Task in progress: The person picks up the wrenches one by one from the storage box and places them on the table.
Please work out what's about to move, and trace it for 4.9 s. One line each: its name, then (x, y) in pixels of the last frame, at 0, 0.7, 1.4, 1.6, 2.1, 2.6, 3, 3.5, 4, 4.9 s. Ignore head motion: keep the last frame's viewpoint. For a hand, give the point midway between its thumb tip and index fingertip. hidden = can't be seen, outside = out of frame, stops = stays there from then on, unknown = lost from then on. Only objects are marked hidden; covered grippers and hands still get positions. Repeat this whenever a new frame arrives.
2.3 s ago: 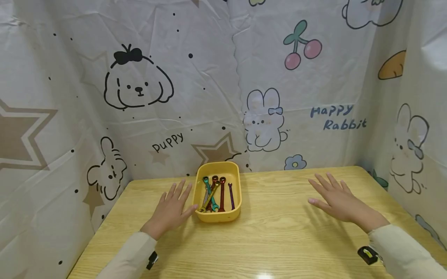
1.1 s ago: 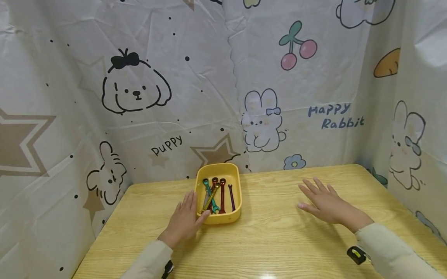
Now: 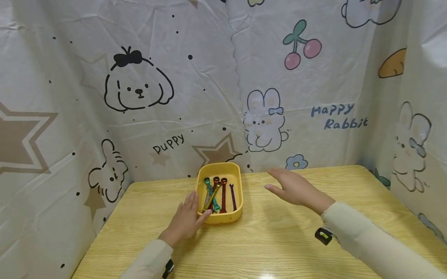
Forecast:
purple wrench: (233, 197) (233, 197) (233, 197) (233, 197) (233, 197) (233, 197) (230, 185) (225, 184) (219, 183) (233, 218)
right hand: (265, 177) (228, 177) (225, 199) (223, 201) (224, 199) (224, 200) (224, 200) (224, 199) (226, 194) (235, 226)

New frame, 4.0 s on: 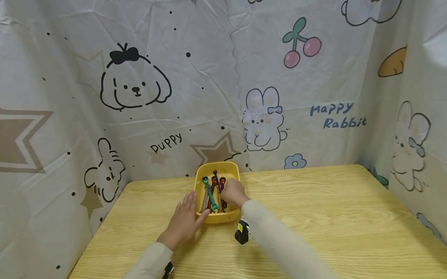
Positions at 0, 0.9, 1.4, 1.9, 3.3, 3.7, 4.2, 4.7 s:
purple wrench: (219, 184) (231, 222) (254, 249) (260, 247) (258, 244) (259, 245) (259, 250) (259, 250)
right hand: (224, 194) (234, 226) (256, 251) (261, 251) (263, 248) (263, 246) (260, 236) (239, 201)

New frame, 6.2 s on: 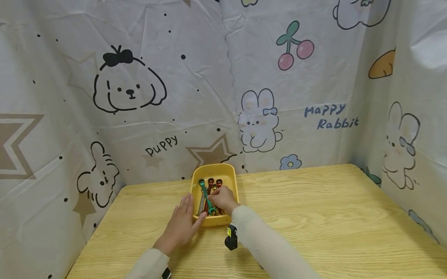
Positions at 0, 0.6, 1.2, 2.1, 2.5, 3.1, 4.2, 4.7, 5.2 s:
teal wrench: (207, 198) (207, 196) (206, 198) (206, 192) (208, 192) (209, 189) (214, 189) (222, 190) (238, 198)
right hand: (209, 196) (206, 197) (208, 204) (213, 197) (210, 199) (211, 197) (213, 190) (221, 191) (238, 199)

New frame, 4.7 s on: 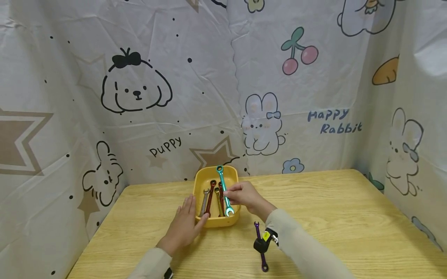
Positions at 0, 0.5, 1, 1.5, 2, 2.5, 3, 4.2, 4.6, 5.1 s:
teal wrench: (225, 191) (241, 199) (260, 218) (273, 233) (272, 236) (273, 237) (272, 238) (271, 240) stops
right hand: (224, 192) (240, 200) (259, 220) (272, 236) (270, 238) (270, 240) (270, 243) (272, 244) (272, 244) (268, 237)

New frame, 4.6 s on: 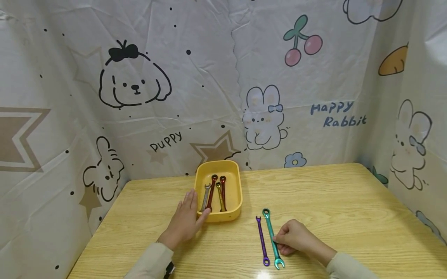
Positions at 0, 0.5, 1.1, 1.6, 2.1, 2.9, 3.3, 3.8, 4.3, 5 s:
teal wrench: (273, 239) (267, 216) stops
right hand: (273, 239) (270, 233) (252, 215) (228, 196) (220, 188) (222, 195) stops

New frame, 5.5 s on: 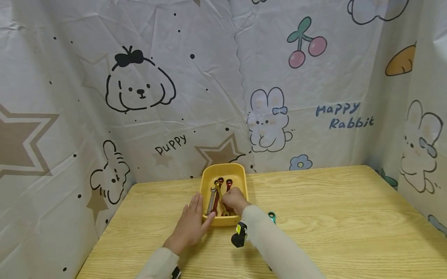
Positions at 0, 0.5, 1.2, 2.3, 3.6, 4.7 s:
gold wrench: (221, 198) (220, 194) (220, 191) (243, 204) (289, 232) (289, 241)
right hand: (225, 198) (219, 194) (219, 191) (242, 204) (286, 232) (287, 238)

